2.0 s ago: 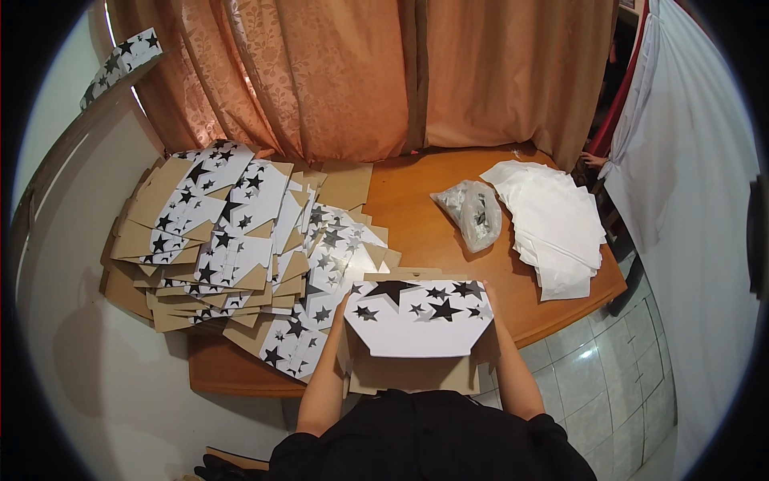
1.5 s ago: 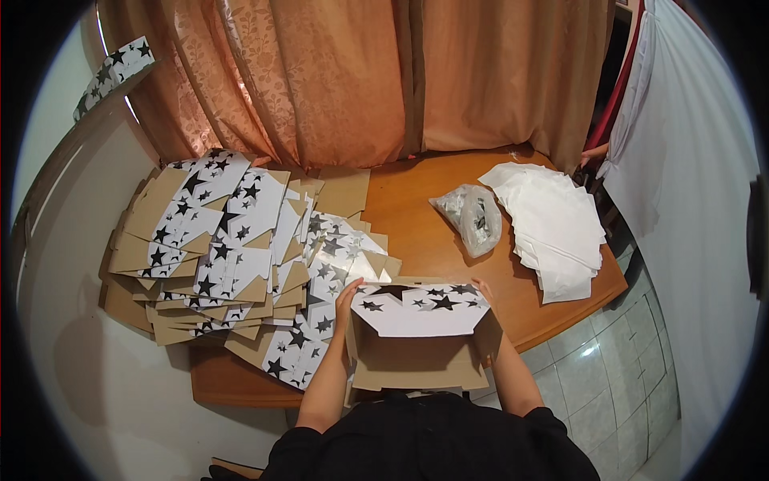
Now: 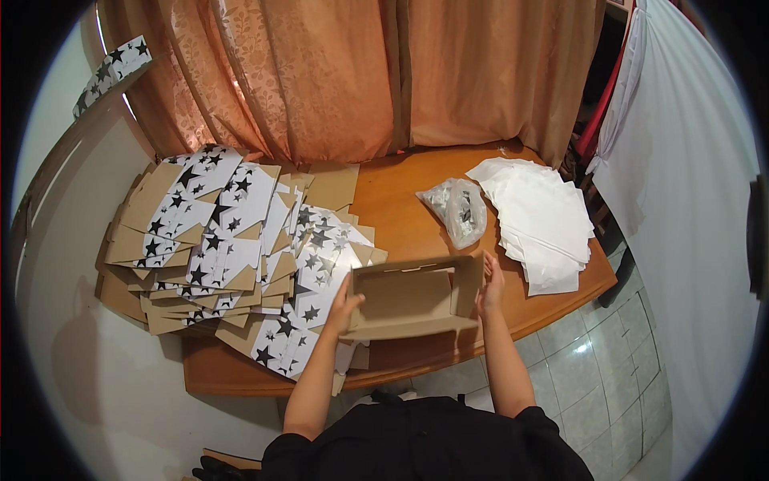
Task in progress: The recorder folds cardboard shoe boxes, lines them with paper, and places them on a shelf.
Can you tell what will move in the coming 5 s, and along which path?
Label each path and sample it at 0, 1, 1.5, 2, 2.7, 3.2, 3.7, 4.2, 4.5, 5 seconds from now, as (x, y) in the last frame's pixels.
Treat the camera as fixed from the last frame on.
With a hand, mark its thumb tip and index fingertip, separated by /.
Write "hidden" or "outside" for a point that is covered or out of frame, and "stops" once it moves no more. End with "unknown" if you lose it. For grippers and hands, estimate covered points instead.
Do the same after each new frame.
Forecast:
star-patterned cardboard shoe box: (415, 301) (437, 308) (441, 310) (433, 310) (430, 309) (434, 306) (438, 308) (427, 310) stops
left hand: (360, 299)/(351, 276) (362, 318)/(346, 301) (402, 320)/(387, 298) (400, 320)/(381, 306) (361, 296)/(354, 288) (389, 304)/(375, 294) (389, 265)/(369, 259) (397, 303)/(365, 272) (365, 284)/(364, 294) (332, 291)/(346, 281)
right hand: (489, 261)/(483, 251) (509, 298)/(500, 296) (503, 298)/(497, 290) (467, 304)/(474, 291) (479, 293)/(492, 277) (477, 295)/(489, 279) (485, 284)/(493, 271) (460, 303)/(487, 279) (485, 280)/(482, 283) (514, 287)/(501, 291)

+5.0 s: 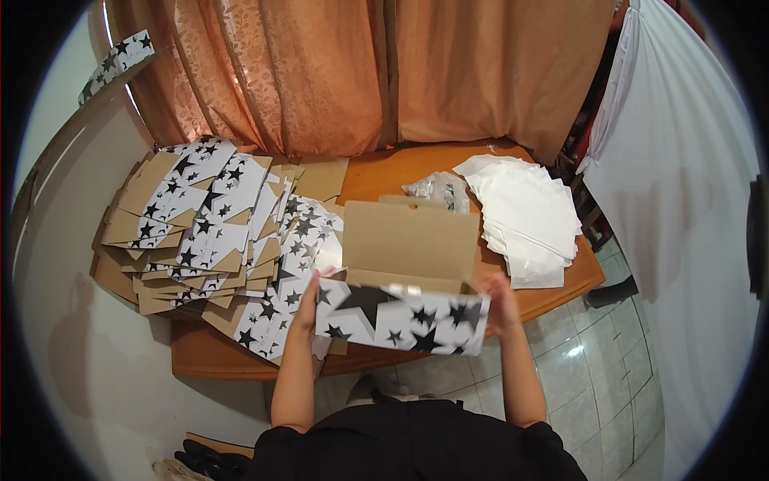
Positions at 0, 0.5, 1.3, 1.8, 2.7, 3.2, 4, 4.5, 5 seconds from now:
star-patterned cardboard shoe box: (405, 289) (401, 304) (406, 288) (405, 296) (409, 277) stops
white lining paper sheet: (531, 213) (531, 213) (531, 213) (531, 213) (531, 213) (531, 213) (534, 221) (538, 222) (538, 230)
left hand: (315, 274)/(330, 266) (351, 321)/(341, 294) (366, 336)/(368, 330) (408, 326)/(403, 296) (414, 327)/(407, 296) (473, 277)/(485, 251) (500, 269)/(496, 255) (517, 239)/(509, 253) (518, 228)/(514, 229)
right hand: (496, 279)/(483, 282) (456, 317)/(460, 301) (453, 337)/(452, 328) (415, 319)/(420, 295) (416, 308)/(422, 288) (514, 262)/(512, 257) (520, 251)/(523, 252) (524, 251)/(526, 252) (553, 236)/(556, 228)

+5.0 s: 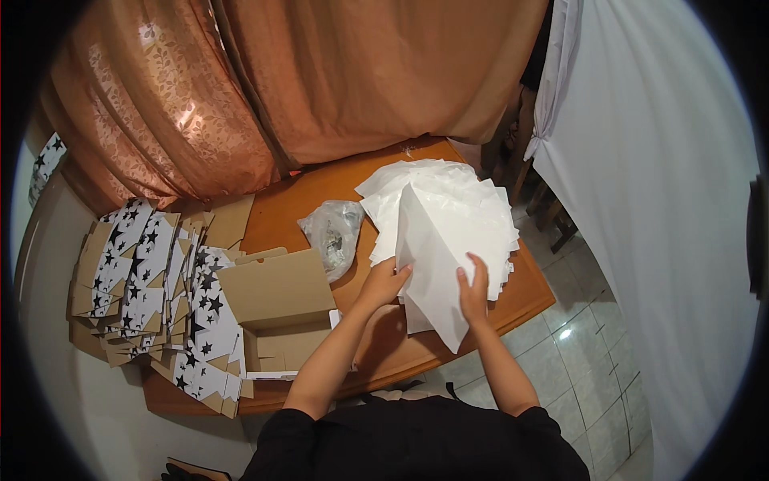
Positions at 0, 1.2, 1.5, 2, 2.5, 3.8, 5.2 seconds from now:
star-patterned cardboard shoe box: (286, 328) (286, 328) (286, 328) (286, 328) (285, 319) (284, 313) (290, 313)
white lining paper sheet: (433, 267) (278, 358) (293, 339) (295, 343) (310, 355) (300, 328) (298, 338)
small silica gel packet: hidden hidden hidden hidden hidden (344, 251) (297, 343)
left hand: (408, 266)/(408, 264) (233, 341)/(236, 340) (249, 316)/(248, 316) (313, 354)/(318, 336) (326, 359)/(336, 343) (283, 360)/(282, 359) (283, 355)/(285, 349)
right hand: (460, 269)/(468, 255) (330, 359)/(337, 357) (338, 335)/(344, 333) (342, 337)/(344, 335) (345, 336)/(349, 315) (345, 256)/(347, 254) (311, 327)/(304, 310)

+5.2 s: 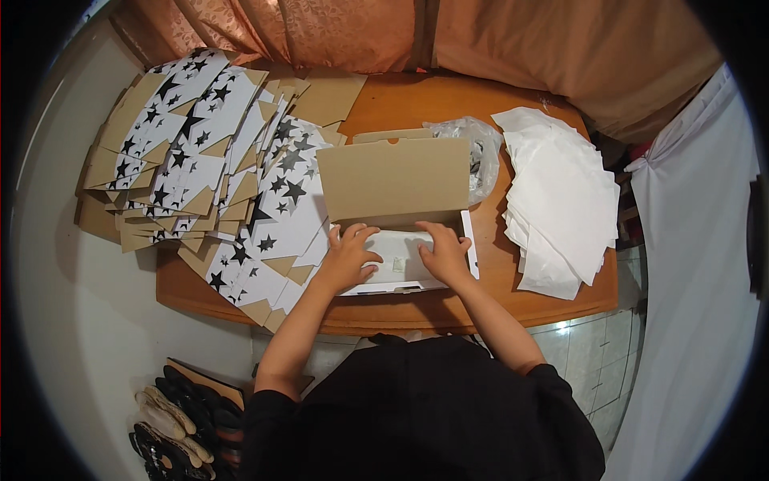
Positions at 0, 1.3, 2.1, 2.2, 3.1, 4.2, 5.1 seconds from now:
star-patterned cardboard shoe box: (399, 226) (400, 226) (404, 247) (406, 247) (402, 252) (404, 247) (405, 247)
left hand: (373, 272)/(377, 267) (396, 304)/(404, 296) (396, 312)/(404, 294) (396, 313)/(404, 294) (390, 297)/(390, 275) stops
right hand: (420, 249)/(417, 228) (433, 143)/(451, 121) (421, 285)/(423, 258) (421, 284)/(422, 257) (431, 286)/(425, 267) (421, 302)/(420, 294) (420, 299)/(414, 289)

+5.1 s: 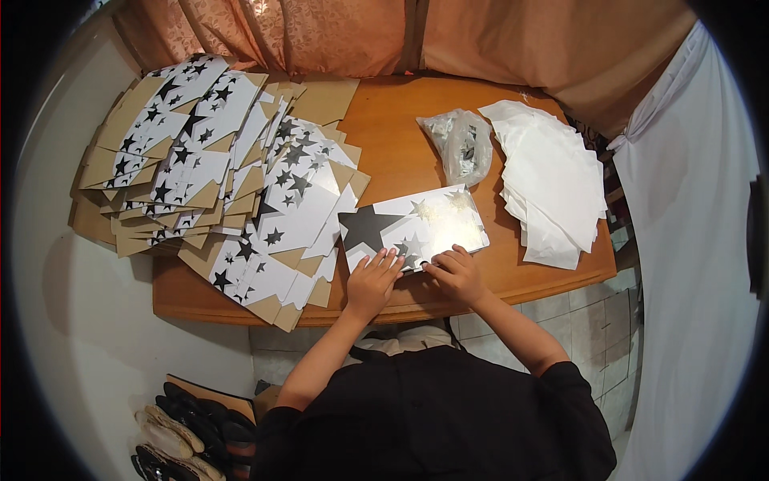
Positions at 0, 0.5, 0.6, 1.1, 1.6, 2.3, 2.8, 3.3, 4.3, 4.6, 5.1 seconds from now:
star-patterned cardboard shoe box: (412, 230) (411, 230) (411, 228) (414, 236) (417, 228) (391, 156) outside hidden hidden hidden hidden
left hand: (400, 275)/(400, 259) (400, 274)/(401, 260) (401, 276)/(398, 260) (412, 271)/(394, 258) (397, 262)/(367, 256) (409, 197)/(337, 183) (178, 42)/(144, 9) unknown
right hand: (433, 278)/(428, 266) (435, 263)/(433, 246) (433, 263)/(433, 248) (458, 227)/(456, 202) (471, 286)/(480, 240) (419, 271)/(490, 181) (285, 22)/outside unknown

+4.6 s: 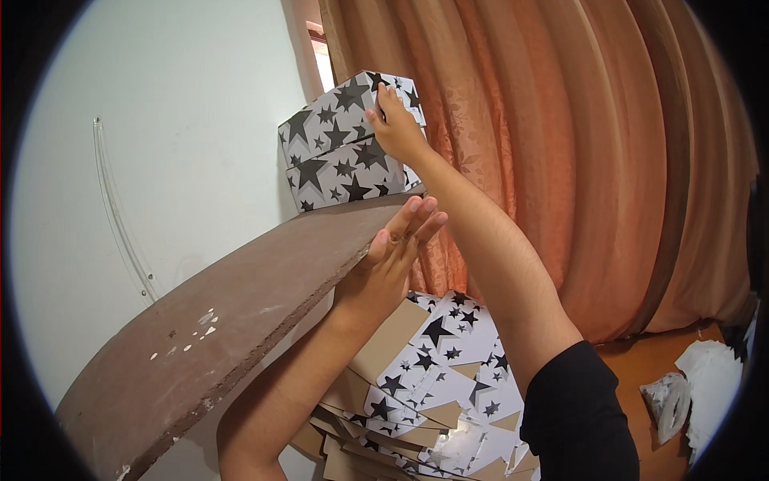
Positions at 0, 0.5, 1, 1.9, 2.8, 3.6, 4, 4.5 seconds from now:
left hand: (400, 248)/(438, 210) (390, 258)/(420, 211) (390, 266)/(416, 221) (454, 396)/(477, 360) outside outside (444, 446)/(448, 430) (446, 417)/(447, 407)
right hand: (363, 111)/(378, 83) (386, 159)/(393, 121) (379, 177)/(407, 162) (509, 296)/(511, 253) outside outside outside outside

